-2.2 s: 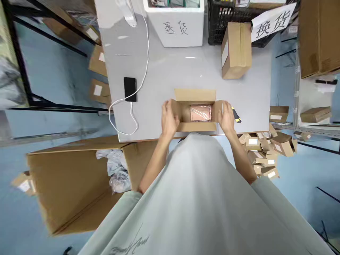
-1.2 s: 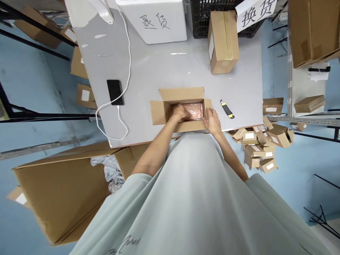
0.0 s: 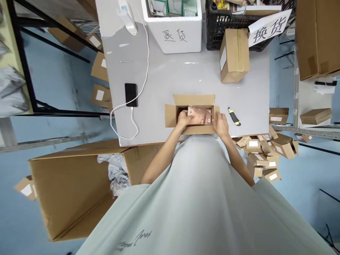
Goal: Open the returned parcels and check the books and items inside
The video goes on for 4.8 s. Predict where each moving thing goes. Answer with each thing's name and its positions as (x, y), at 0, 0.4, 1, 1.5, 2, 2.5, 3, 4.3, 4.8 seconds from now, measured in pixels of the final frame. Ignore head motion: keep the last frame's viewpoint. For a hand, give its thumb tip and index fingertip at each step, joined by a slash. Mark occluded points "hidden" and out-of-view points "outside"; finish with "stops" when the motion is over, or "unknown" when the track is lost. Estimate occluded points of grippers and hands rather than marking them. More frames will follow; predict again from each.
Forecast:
open small cardboard box: (193, 115) (193, 117) (198, 117) (252, 107) (268, 108) (263, 109) stops
small peach picture booklet: (200, 115) (201, 116) (190, 116) (210, 110) (208, 113) (190, 119) (186, 122) (200, 115) (202, 114)
clear plastic sleeve: hidden hidden (184, 111) (202, 105) (200, 111) (187, 117) (183, 120) (187, 112) (189, 114)
left hand: (197, 114)/(192, 112) (201, 112)/(198, 111) (182, 116)/(176, 115) (200, 111)/(196, 110) (200, 115)/(194, 117) (185, 120)/(182, 122) (175, 124)/(172, 126) (170, 113)/(171, 117) (174, 117)/(175, 121)
right hand: (214, 120)/(216, 113) (214, 121)/(215, 114) (214, 119)/(215, 118) (263, 125)/(260, 126) (277, 123)/(277, 123) (207, 119)/(204, 118) (198, 124)/(195, 123) (210, 113)/(206, 112) (211, 112)/(209, 114)

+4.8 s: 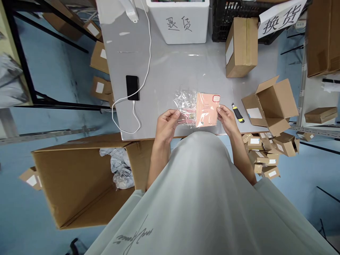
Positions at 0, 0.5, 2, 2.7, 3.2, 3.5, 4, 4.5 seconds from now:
small peach picture booklet: (208, 110) (192, 115) (197, 111) (195, 114) (193, 115) (193, 116) (197, 118) (197, 118)
clear plastic sleeve: (194, 109) (192, 113) (194, 109) (192, 113) (192, 114) (191, 115) (194, 117) (194, 118)
left hand: (180, 112)/(180, 116) (196, 115)/(189, 119) (196, 111)/(191, 115) (194, 112)/(189, 118) (191, 112)/(186, 118) (192, 113)/(187, 118) (196, 117)/(190, 120) (184, 116)/(180, 118)
right hand: (216, 107)/(213, 109) (190, 128)/(194, 114) (197, 121)/(200, 116) (199, 121)/(200, 117) (197, 124)/(197, 127) (197, 124)/(198, 130) (200, 121)/(205, 126) (206, 121)/(211, 126)

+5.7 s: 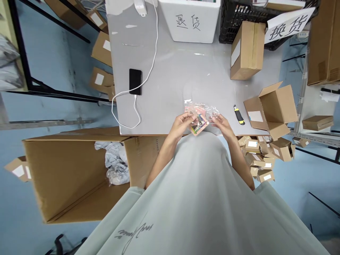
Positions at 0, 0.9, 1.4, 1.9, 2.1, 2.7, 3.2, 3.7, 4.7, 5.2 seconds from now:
small peach picture booklet: (199, 124) (211, 121) (215, 120) (212, 121) (210, 121) (204, 118) (174, 92) (174, 99) stops
clear plastic sleeve: (203, 116) (201, 114) (206, 112) (202, 112) (204, 111) (198, 112) (223, 113) (245, 123) (261, 105) (273, 107)
clear plastic sleeve: (189, 105) (189, 105) (189, 105) (189, 105) (189, 105) (189, 105) (189, 105) (189, 105) (189, 105) (203, 112)
left hand: (198, 117)/(196, 120) (168, 109)/(164, 106) (191, 116)/(187, 112) (190, 114)/(191, 116) (198, 120)/(197, 118) (192, 117)/(191, 117) (167, 93)/(166, 99) (204, 102)/(203, 102) (248, 104)/(251, 100) (192, 113)/(190, 108)
right hand: (211, 117)/(212, 116) (219, 118)/(220, 121) (224, 117)/(224, 120) (224, 118)/(222, 121) (221, 117)/(219, 120) (222, 115)/(219, 119) (240, 118)/(239, 119) (264, 128)/(266, 118) (260, 117)/(262, 117) (256, 108)/(254, 106)

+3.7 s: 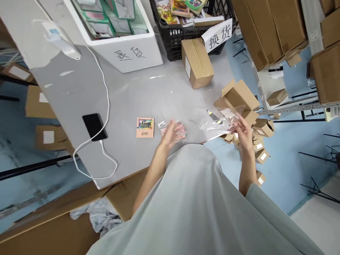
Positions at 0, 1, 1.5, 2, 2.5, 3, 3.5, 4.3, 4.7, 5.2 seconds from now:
clear plastic sleeve: (219, 124) (229, 100) (236, 100) stops
colorful booklet with pink back: (175, 132) (175, 132) (175, 133) (175, 133) (175, 134) (181, 140) (184, 137) (176, 140) stops
clear plastic sleeve: (173, 131) (173, 131) (174, 131) (173, 131) (174, 132) (180, 139) (183, 137) (176, 140) stops
left hand: (175, 120)/(175, 120) (215, 106)/(216, 102) (170, 133)/(166, 129) (169, 140)/(166, 137) (166, 138)/(165, 135) (164, 134)/(167, 131) (167, 134)/(168, 136) (175, 140)/(173, 141) (169, 138)/(169, 139) (170, 135)/(170, 137)
right hand: (234, 123)/(233, 114) (231, 111)/(234, 110) (222, 109)/(221, 106) (179, 132)/(180, 129) (182, 132)/(187, 132) (192, 134)/(193, 132) (195, 132)/(197, 131) (175, 139)/(172, 139) (181, 137)/(180, 139) (183, 139)/(183, 142)

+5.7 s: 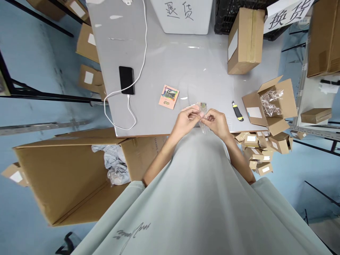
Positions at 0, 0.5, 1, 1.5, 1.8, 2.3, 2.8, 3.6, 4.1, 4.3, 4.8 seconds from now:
colorful booklet with pink back: (203, 113) (201, 119) (200, 109) (198, 119) (201, 110) (213, 112) (198, 104) (193, 110) (193, 112) (194, 113) (210, 114)
clear plastic sleeve: (202, 116) (202, 118) (197, 114) (198, 121) (200, 117) (209, 118) (212, 114) (210, 116) (208, 118) (206, 122) (199, 123)
left hand: (204, 114)/(200, 114) (196, 115)/(198, 115) (188, 115)/(186, 112) (195, 113)/(191, 112) (189, 117)/(186, 114) (208, 111)/(205, 112) (193, 106)/(191, 105) (184, 110)/(182, 109) (184, 111)/(182, 111) (185, 112)/(183, 112) (191, 108)/(189, 111)
right hand: (198, 117)/(207, 122) (206, 113)/(212, 120) (207, 112)/(205, 115) (209, 117)/(210, 121) (227, 110)/(227, 113) (219, 117)/(216, 118) (237, 111)/(240, 108) (237, 108)/(238, 105) (225, 112)/(222, 116) (226, 109)/(220, 114) (216, 119)/(220, 121)

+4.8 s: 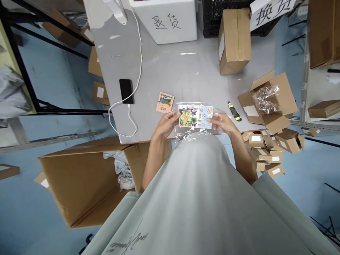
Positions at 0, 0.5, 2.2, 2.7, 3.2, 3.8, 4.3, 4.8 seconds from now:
colorful booklet with pink back: (195, 117) (262, 106) (204, 113) (204, 113) (195, 116) (194, 117) hidden hidden
clear plastic sleeve: (190, 126) (187, 95) (272, 99) (260, 103) stops
plastic-wrapped peach booklet: (186, 114) (186, 114) (186, 114) (186, 114) (189, 112) (169, 117) (180, 110) (183, 110)
left hand: (180, 112)/(180, 115) (168, 102)/(164, 101) (267, 100)/(276, 93) (242, 102)/(247, 102) (185, 121)/(184, 116) (170, 121)/(165, 124) (173, 117)/(174, 117) (173, 118)/(179, 114)
right hand: (204, 121)/(211, 123) (265, 116)/(262, 120) (266, 108)/(261, 106) (262, 113)/(260, 113) (200, 120)/(203, 120) (205, 117)/(210, 117) (185, 112)/(188, 109) (183, 122)/(184, 118)

